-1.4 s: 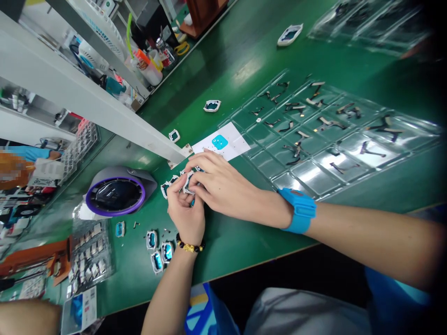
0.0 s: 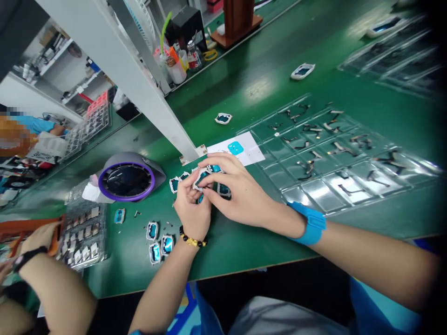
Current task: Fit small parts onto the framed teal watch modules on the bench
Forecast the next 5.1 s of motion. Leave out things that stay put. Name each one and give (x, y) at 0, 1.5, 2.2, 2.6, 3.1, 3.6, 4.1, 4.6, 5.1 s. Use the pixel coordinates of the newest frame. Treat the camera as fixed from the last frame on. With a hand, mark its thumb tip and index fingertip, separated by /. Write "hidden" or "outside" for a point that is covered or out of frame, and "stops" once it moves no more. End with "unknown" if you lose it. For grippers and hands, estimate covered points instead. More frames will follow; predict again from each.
white-framed teal watch module: (201, 180) (233, 203) (234, 214) (238, 214) (242, 218) (242, 218) (201, 179) (193, 177) (201, 180)
white-framed teal watch module: (223, 118) hidden (210, 127) (209, 129) (275, 162) (257, 224) (262, 218) stops
left hand: (211, 185)/(197, 174) (253, 211)/(229, 213) (242, 236)/(235, 206) (241, 226)/(242, 207) (246, 229)/(248, 208) (245, 227)/(245, 207) (187, 174)/(209, 171) (186, 180)/(193, 164) (198, 188)/(198, 166)
right hand: (207, 188)/(201, 191) (194, 136)/(191, 131) (219, 134)/(214, 129) (216, 135)/(212, 129) (274, 173)/(279, 163) (253, 230)/(252, 227) (255, 221)/(249, 210) (204, 166)/(198, 164) (208, 169)/(203, 170)

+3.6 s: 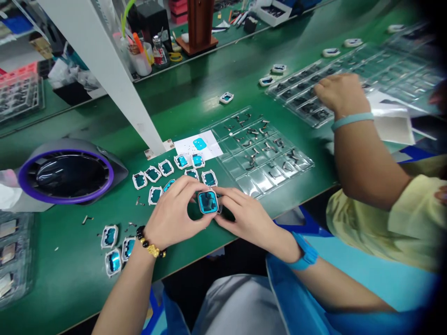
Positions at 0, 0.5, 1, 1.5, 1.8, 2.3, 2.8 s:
white-framed teal watch module: (208, 202) (171, 167) (164, 164) (172, 166) (174, 167) (174, 166) (172, 169)
white-framed teal watch module: (219, 207) (224, 200) stops
left hand: (211, 210)/(211, 192) (157, 162)/(179, 160) (156, 167)/(163, 152) (169, 174)/(169, 154) (172, 176)/(170, 154) (173, 174)/(169, 154) (180, 177)/(164, 156)
right hand: (216, 213)/(216, 211) (218, 205)/(214, 195) (175, 153)/(169, 151) (179, 155)/(174, 156) (180, 155)/(177, 157) (181, 155)/(177, 159) (180, 147)/(169, 159)

